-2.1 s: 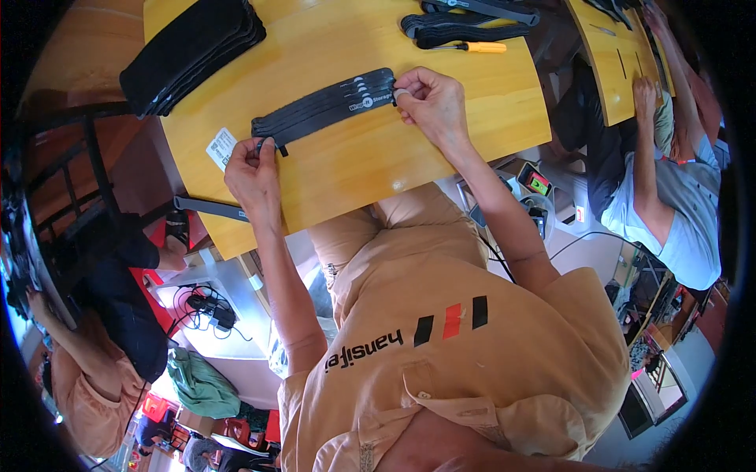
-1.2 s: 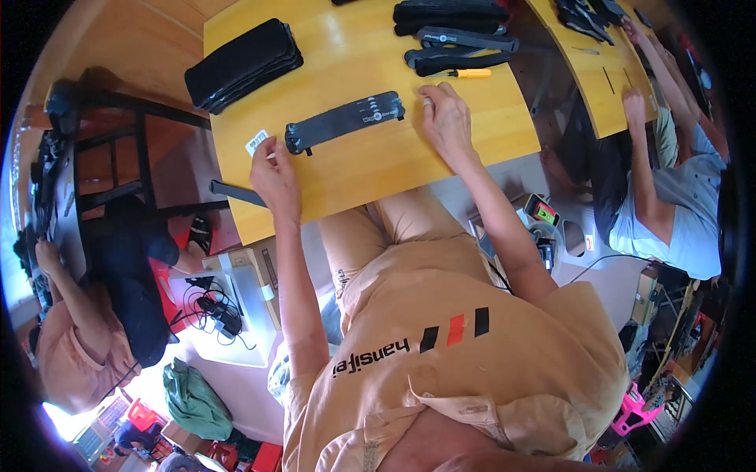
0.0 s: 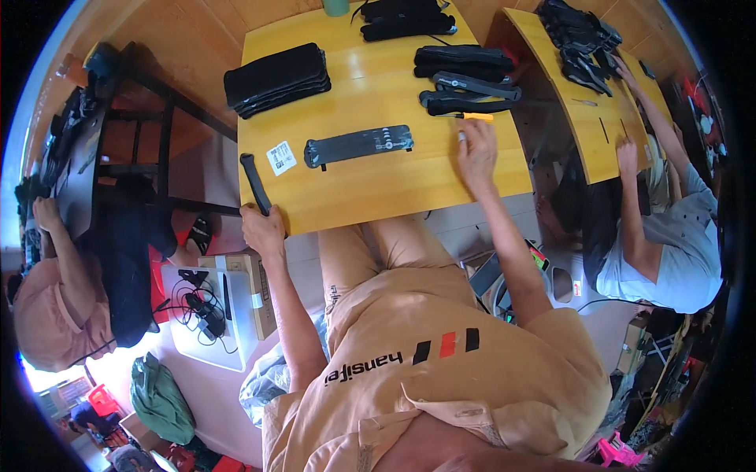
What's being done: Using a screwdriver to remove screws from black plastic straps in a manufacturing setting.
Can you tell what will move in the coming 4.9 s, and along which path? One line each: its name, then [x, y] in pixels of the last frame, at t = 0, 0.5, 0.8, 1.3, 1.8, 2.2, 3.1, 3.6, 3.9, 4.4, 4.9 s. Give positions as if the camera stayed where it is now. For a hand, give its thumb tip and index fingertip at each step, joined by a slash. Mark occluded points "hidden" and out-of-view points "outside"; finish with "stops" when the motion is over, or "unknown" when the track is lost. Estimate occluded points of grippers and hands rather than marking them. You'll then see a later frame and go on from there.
orange-handled screwdriver: [469, 116] [473, 122] [483, 119] [375, 220] [364, 241] [366, 251] [361, 249] [361, 247] [363, 248] [362, 247] [366, 242]
bundle of black straps: [256, 186] [272, 205] [274, 202] [277, 201] [281, 204] [288, 206] [281, 202] [278, 201] [277, 202] [265, 208] [269, 199]
left hand: [272, 205]/[252, 207] [265, 211]/[289, 205] [270, 208]/[291, 196] [283, 207]/[296, 189] [292, 210]/[309, 196] [292, 210]/[315, 200] [293, 210]/[312, 199] [295, 209]/[310, 197] [297, 210]/[309, 200] [298, 213]/[300, 202] [308, 206]/[307, 198]
right hand: [460, 138]/[457, 123] [472, 126]/[468, 116] [484, 121]/[481, 111] [390, 228]/[363, 206] [381, 243]/[347, 222] [387, 251]/[348, 238] [384, 248]/[346, 238] [383, 248]/[346, 238] [384, 248]/[347, 238] [380, 252]/[347, 234] [379, 248]/[349, 230]

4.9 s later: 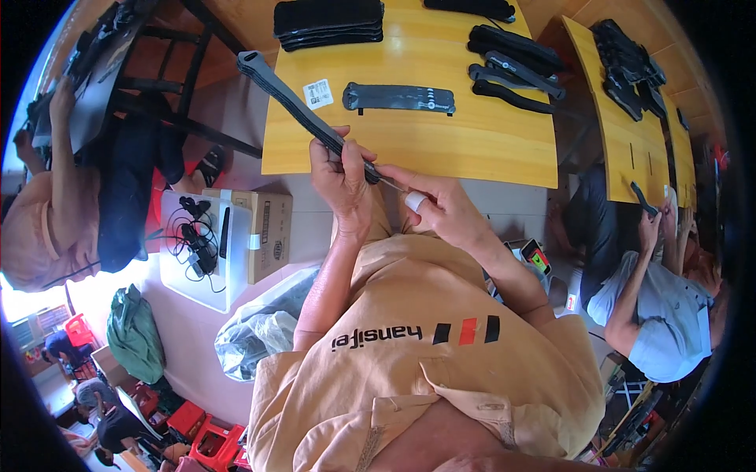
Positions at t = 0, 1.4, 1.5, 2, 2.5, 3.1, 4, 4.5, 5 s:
orange-handled screwdriver: [399, 189] [407, 186] [408, 186] [409, 189] [411, 185] [422, 202] [448, 234] [645, 161] [579, 138]
bundle of black straps: [308, 119] [315, 109] [318, 109] [333, 107] [340, 106] [360, 114] [417, 179] [364, 227] [293, 135]
black strap with white logo: hidden hidden hidden hidden hidden hidden [416, 222] [640, 112] [555, 90]
left hand: [347, 138]/[346, 131] [380, 160]/[385, 169] [381, 159]/[385, 168] [389, 169]/[387, 187] [382, 163]/[385, 187] [376, 164]/[369, 195] [388, 225]/[372, 247] [303, 284]/[301, 291] [308, 166]/[309, 184]
right hand: [408, 199]/[383, 174] [415, 195]/[395, 159] [415, 196]/[395, 156] [430, 198]/[399, 164] [421, 201]/[391, 168] [419, 198]/[392, 171] [429, 215]/[439, 231] [664, 143]/[660, 155] [575, 138]/[578, 142]

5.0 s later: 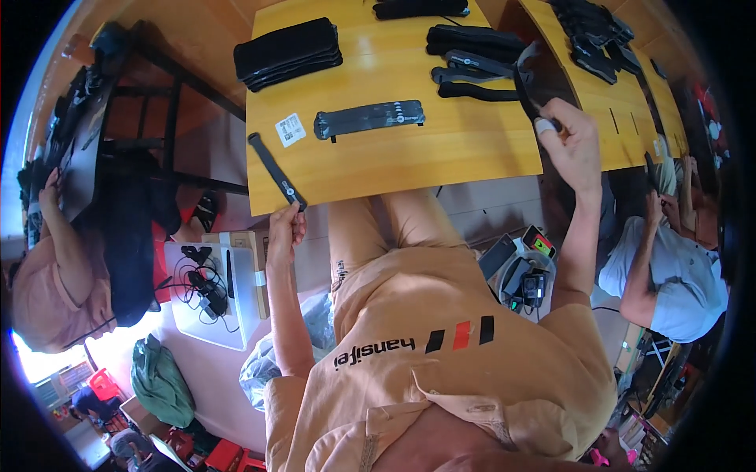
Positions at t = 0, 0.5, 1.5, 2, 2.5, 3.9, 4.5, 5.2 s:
orange-handled screwdriver: [553, 124] [548, 136] [472, 171] [469, 156] [447, 120] stops
black strap with white logo: [520, 80] [487, 86] [396, 199] [379, 182] [370, 137] [374, 132] stops
left hand: [295, 199]/[299, 217] [304, 196]/[308, 214] [397, 195]/[397, 201] [338, 191]/[341, 192] [325, 144]/[326, 143] [326, 138]/[324, 140] stops
right hand: [548, 125]/[552, 128] [536, 129]/[537, 119] [453, 188]/[447, 179] [448, 167]/[445, 164] [429, 128]/[427, 127] [430, 126]/[432, 120] stops

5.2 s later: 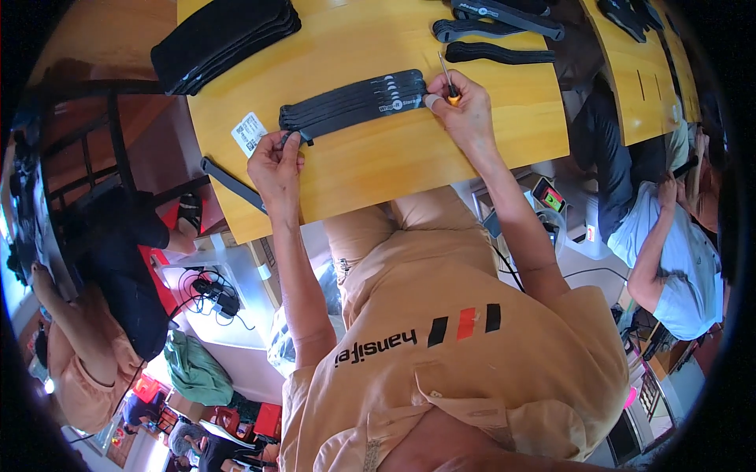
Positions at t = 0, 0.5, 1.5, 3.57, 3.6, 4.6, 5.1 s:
orange-handled screwdriver: [452, 90] [450, 91] hidden [435, 78] [434, 77] [430, 96] [421, 109]
left hand: [296, 134]/[293, 135] [294, 135]/[292, 137] [295, 133]/[292, 138] [274, 105]/[270, 101] [275, 105]/[272, 101] [335, 127]/[300, 94] [337, 134]/[291, 105]

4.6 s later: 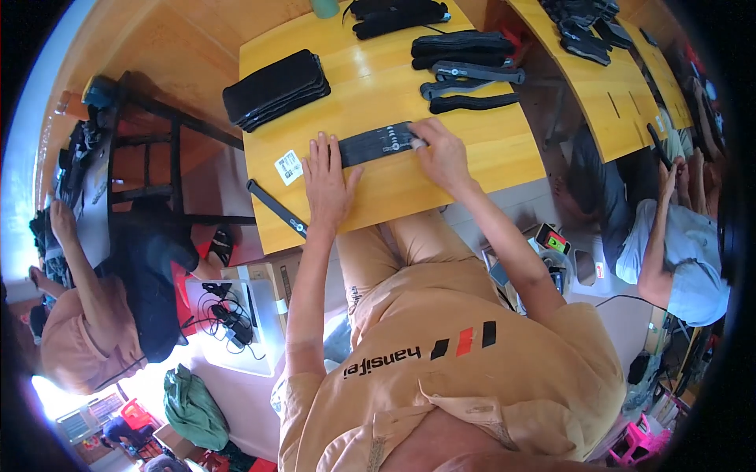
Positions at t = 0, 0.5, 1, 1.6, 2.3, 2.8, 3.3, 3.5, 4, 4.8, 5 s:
orange-handled screwdriver: [423, 140] [419, 154] [428, 152] [400, 221] [407, 227] [401, 235] [400, 237] [401, 237] [403, 238] [407, 240] [409, 236]
bundle of black straps: [280, 210] [280, 210] [284, 215] [324, 200] [302, 202] [299, 202] [301, 203] [303, 203] [302, 201] stops
left hand: [355, 166]/[331, 139] [356, 173]/[324, 148] [298, 223]/[279, 225] [343, 206]/[341, 200] [342, 217]/[343, 200] [343, 219]/[341, 203] [345, 219]/[343, 204] [346, 219]/[344, 204] [350, 220]/[345, 203] [364, 220]/[353, 205] [369, 218]/[356, 206]
right hand: [423, 141]/[418, 128] [419, 163]/[413, 138] [429, 154]/[423, 133] [390, 232]/[377, 212] [410, 234]/[381, 209] [419, 239]/[379, 218] [422, 237]/[380, 221] [419, 240]/[379, 222] [423, 241]/[382, 223] stops

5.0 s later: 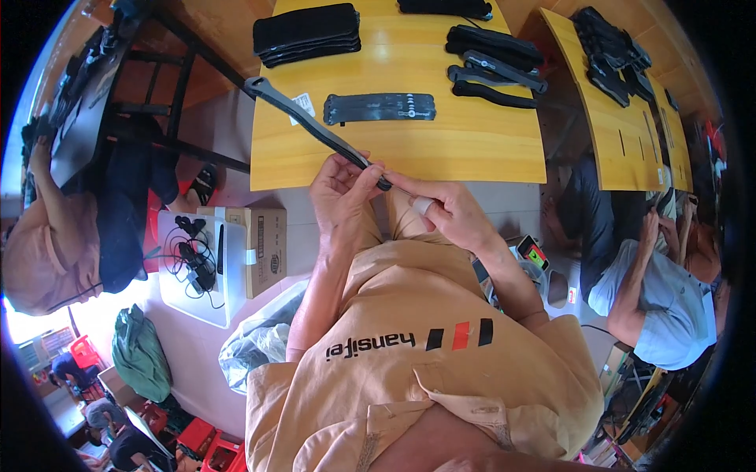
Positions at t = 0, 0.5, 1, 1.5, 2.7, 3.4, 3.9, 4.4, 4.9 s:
orange-handled screwdriver: [411, 195] [400, 194] [398, 198] [407, 217] [417, 192] [434, 223] [595, 156] [551, 137] hidden
bundle of black straps: [317, 131] [328, 123] [320, 125] [315, 140] [342, 137] [400, 167] [243, 179] [281, 141] [280, 139]
black strap with white logo: hidden hidden hidden hidden hidden [402, 184] [580, 112] [550, 65] [375, 144]
left hand: [375, 166]/[364, 153] [364, 160]/[366, 160] [370, 178]/[371, 192] [366, 183]/[366, 202] [357, 178]/[355, 203] [342, 203]/[332, 224] [212, 223]/[214, 241] [293, 174]/[301, 191] [390, 172]/[401, 194]
right hand: [424, 204]/[392, 176] [412, 196]/[383, 176] [408, 200]/[380, 177] [400, 211]/[373, 185] [394, 194]/[379, 178] [440, 166]/[440, 191] [625, 127]/[614, 139] [548, 138]/[552, 135] [441, 203]/[439, 197]

